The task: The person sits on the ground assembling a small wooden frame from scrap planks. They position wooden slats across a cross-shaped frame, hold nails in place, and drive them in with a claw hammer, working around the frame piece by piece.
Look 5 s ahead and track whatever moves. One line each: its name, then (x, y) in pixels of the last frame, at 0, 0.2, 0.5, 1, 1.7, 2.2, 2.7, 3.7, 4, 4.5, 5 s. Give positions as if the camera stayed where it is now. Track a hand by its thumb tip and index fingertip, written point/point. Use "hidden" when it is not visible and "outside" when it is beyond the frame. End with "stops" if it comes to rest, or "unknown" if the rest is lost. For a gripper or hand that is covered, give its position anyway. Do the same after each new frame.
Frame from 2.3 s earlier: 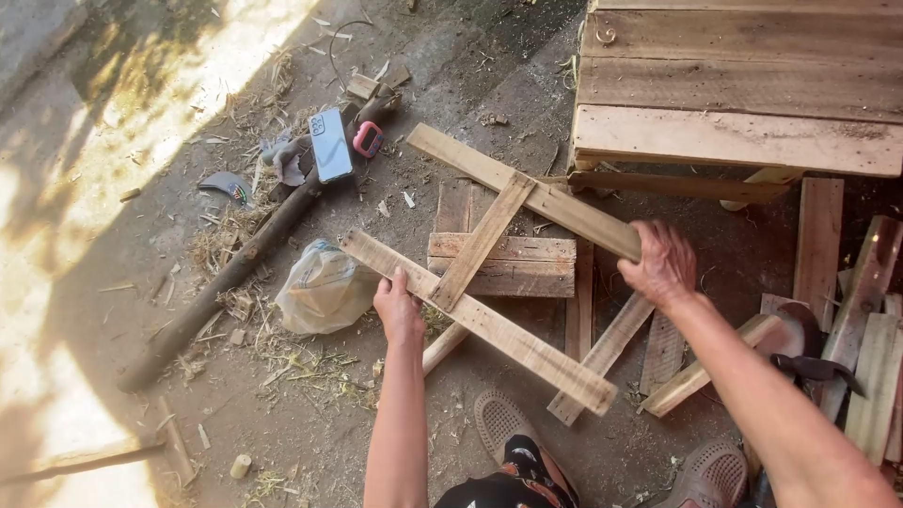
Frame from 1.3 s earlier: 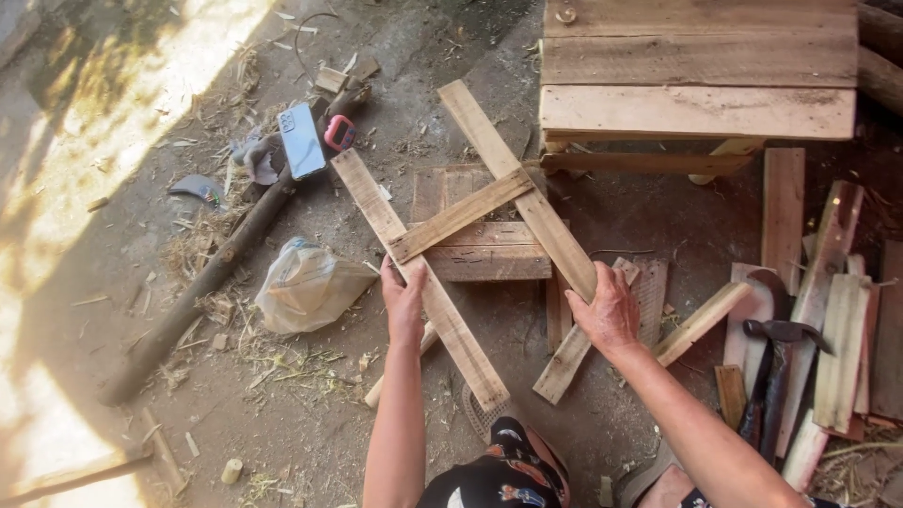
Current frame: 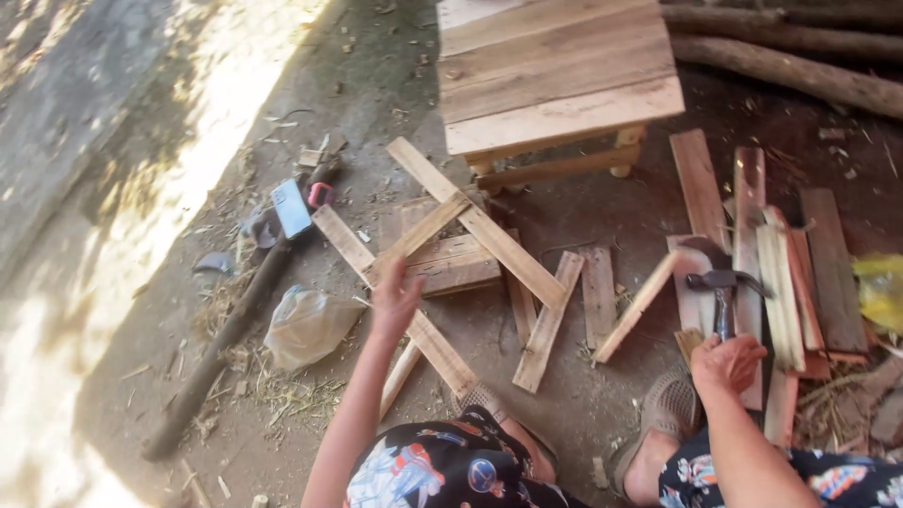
H-shaped wooden frame: (419, 237) (419, 237) (400, 243) (392, 245) (397, 239) (396, 241) (386, 247) (400, 226) (400, 221) (400, 233) (415, 233)
claw hammer with black handle: (724, 325) (689, 302) (563, 281) (522, 281) (505, 262) (501, 261) (500, 262) (507, 268) (515, 262) (534, 275) (543, 311)
thick wooden support block: (440, 250) (440, 250) (440, 250) (440, 250) (439, 247) (432, 249) (418, 263) stops
left hand: (425, 280)/(406, 252) (472, 273)/(477, 272) (518, 270)/(512, 273) (407, 311)/(368, 292) (347, 287)/(351, 274) (323, 289)/(336, 277) (325, 298)/(348, 288) (346, 255)/(347, 258) (373, 245)/(330, 237) (464, 269)/(433, 246) (417, 334)/(379, 305)
right hand: (718, 337)/(741, 345) (689, 302)/(698, 311) (562, 270)/(564, 284) (518, 291)/(527, 286) (503, 278)/(510, 267) (502, 279)/(508, 269) (487, 281)/(495, 272) (492, 283)/(500, 274) (501, 271)/(511, 265) (519, 288)/(528, 276) (528, 312)/(535, 302)

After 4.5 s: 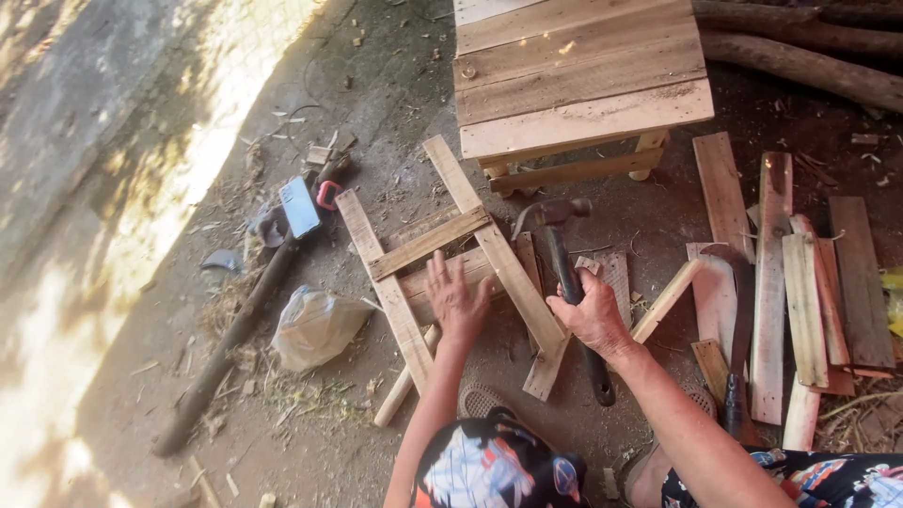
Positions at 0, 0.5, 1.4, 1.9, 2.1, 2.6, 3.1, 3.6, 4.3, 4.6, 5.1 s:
H-shaped wooden frame: (430, 243) (443, 244) (427, 234) (421, 230) stops
claw hammer with black handle: (571, 292) (571, 320) (562, 288) (537, 266) (540, 259) (536, 264) (543, 271) (541, 276) (536, 275) (536, 258) (538, 256)
left hand: (492, 280)/(462, 257) (442, 344)/(403, 313) (499, 253)/(478, 243) (493, 249)/(475, 237) (492, 248)/(475, 236) (491, 245)/(474, 232) (525, 273)/(480, 234) (539, 312)/(484, 273) (517, 301)/(524, 314) stops
right hand: (552, 303)/(561, 291) (556, 326)/(563, 316) (548, 281)/(553, 288) (523, 258)/(522, 256) (529, 258)/(528, 252) (520, 268)/(520, 255) (527, 269)/(531, 264) (526, 274)/(530, 271) (521, 274)/(522, 268) (521, 261)/(524, 251) (525, 258)/(525, 251)

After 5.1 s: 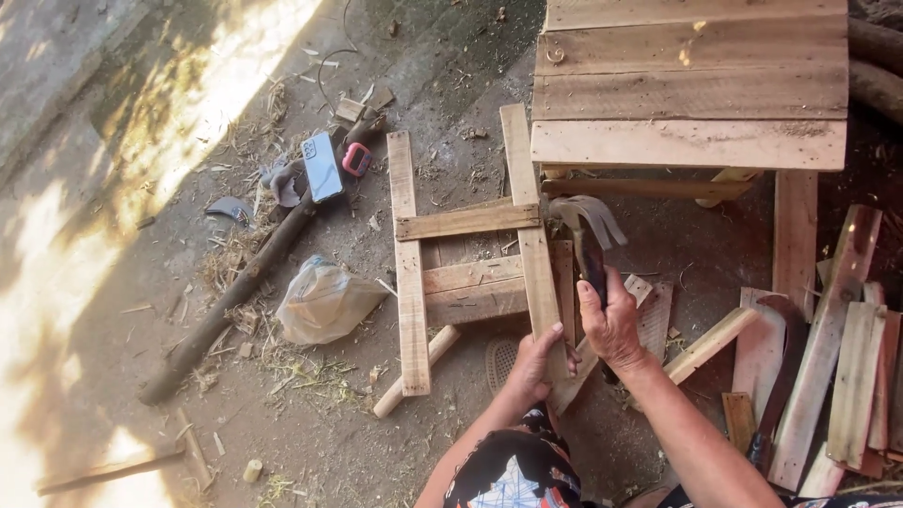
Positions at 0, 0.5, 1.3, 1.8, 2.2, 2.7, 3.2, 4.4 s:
claw hammer with black handle: (597, 285) (589, 289) (575, 293) (570, 292) (574, 293) (573, 295) (571, 295) (598, 285)
right hand: (583, 284)/(583, 276) (575, 291)/(578, 291) (558, 292)/(565, 296) (554, 293)/(565, 298) (556, 296)/(568, 298) (554, 296)/(564, 294) (558, 295)/(572, 299) (582, 284)/(589, 287)

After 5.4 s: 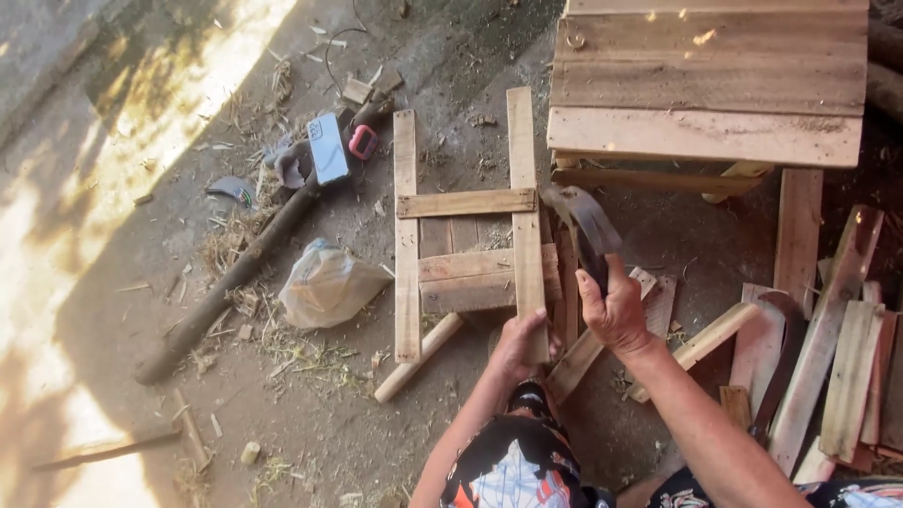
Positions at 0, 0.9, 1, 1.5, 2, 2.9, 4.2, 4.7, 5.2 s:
H-shaped wooden frame: (466, 203) (466, 192) (463, 187) (462, 183) (472, 181) (462, 178) (476, 228) (485, 238) (491, 235)
claw hammer with black handle: (598, 274) (591, 274) (592, 274) (578, 254) (582, 277) (562, 277) (589, 329) (563, 334) (535, 338)
left hand: (544, 310)/(546, 325) (535, 296)/(533, 304) (530, 286)/(528, 295) (524, 277)/(525, 288) (418, 283)/(406, 281) (416, 290)/(401, 279) (444, 350)/(421, 336) (463, 365)/(437, 338) (486, 357)/(468, 343)
right hand: (579, 275)/(587, 275) (579, 276)/(587, 283) (577, 275)/(586, 284) (558, 249)/(572, 263) (560, 281)/(576, 292) (529, 285)/(546, 280) (568, 340)/(580, 332) (541, 342)/(550, 330) (513, 339)/(522, 330)

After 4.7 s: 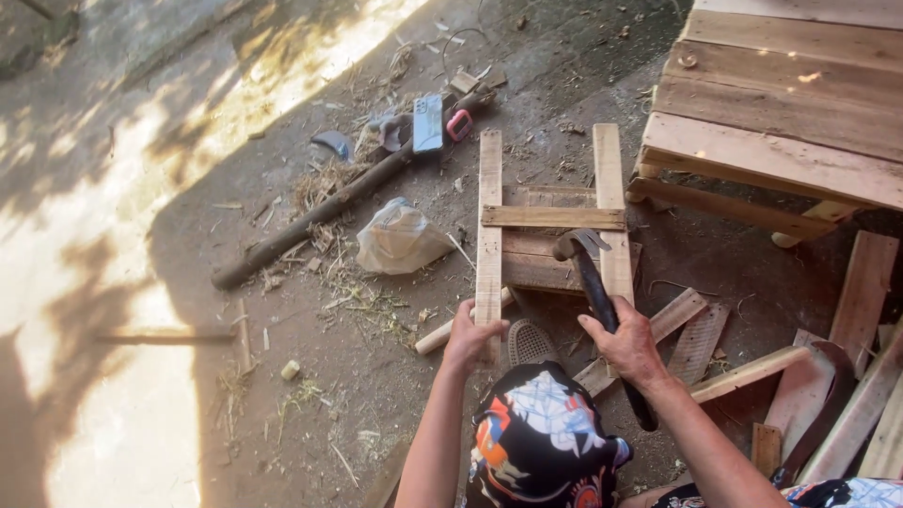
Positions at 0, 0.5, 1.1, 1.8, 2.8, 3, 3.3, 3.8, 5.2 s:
H-shaped wooden frame: (553, 217) (562, 215) (565, 208) (569, 209) (569, 202) stops
claw hammer with black handle: (607, 320) (580, 317) (607, 321) (575, 283) (584, 271) (571, 286) (579, 276) (578, 278) (574, 260)
left hand: (507, 327)/(484, 302) (531, 324)/(514, 310) (535, 309)/(530, 313) (534, 311)/(531, 314) (533, 306)/(530, 310) stops
right hand: (584, 323)/(594, 314) (559, 313)/(568, 308) (587, 320)/(595, 311) (564, 274)/(564, 288) (569, 269)/(576, 268) (549, 284)/(552, 274) (556, 275)/(564, 271) (557, 274)/(564, 278) (560, 262)/(563, 259)

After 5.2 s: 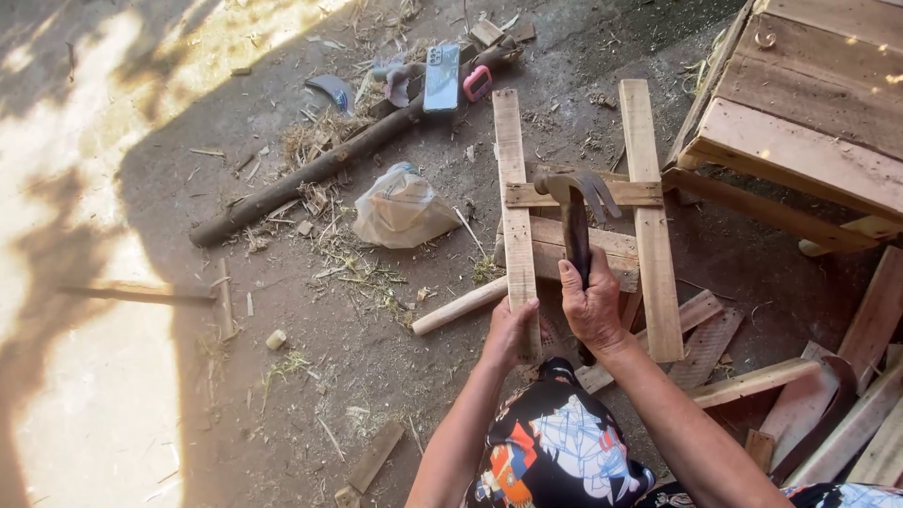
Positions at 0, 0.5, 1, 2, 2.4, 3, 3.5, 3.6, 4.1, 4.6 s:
H-shaped wooden frame: (583, 195) (583, 195) (582, 191) (580, 192) (581, 198) (577, 199) (576, 196) (580, 196) (584, 203) (600, 201)
claw hammer with black handle: (580, 260) (577, 261) (568, 267) (575, 258) (562, 273) (552, 281) (695, 357) (709, 356) (679, 346) (706, 337)
left hand: (535, 299)/(529, 300) (535, 301)/(529, 301) (533, 297)/(526, 300) (531, 296)/(525, 299) (531, 299)/(526, 302) (527, 298)/(523, 301) (522, 313)/(493, 276) (500, 320)/(503, 278) (508, 312)/(534, 290) (510, 285)/(537, 266)
right hand: (565, 260)/(568, 257) (558, 263)/(564, 258) (547, 265)/(554, 260) (556, 253)/(565, 258) (546, 268)/(556, 277) (532, 282)/(541, 290) (667, 343)/(676, 344) (675, 346)/(696, 349) (657, 331)/(669, 330) (681, 319)/(694, 317)

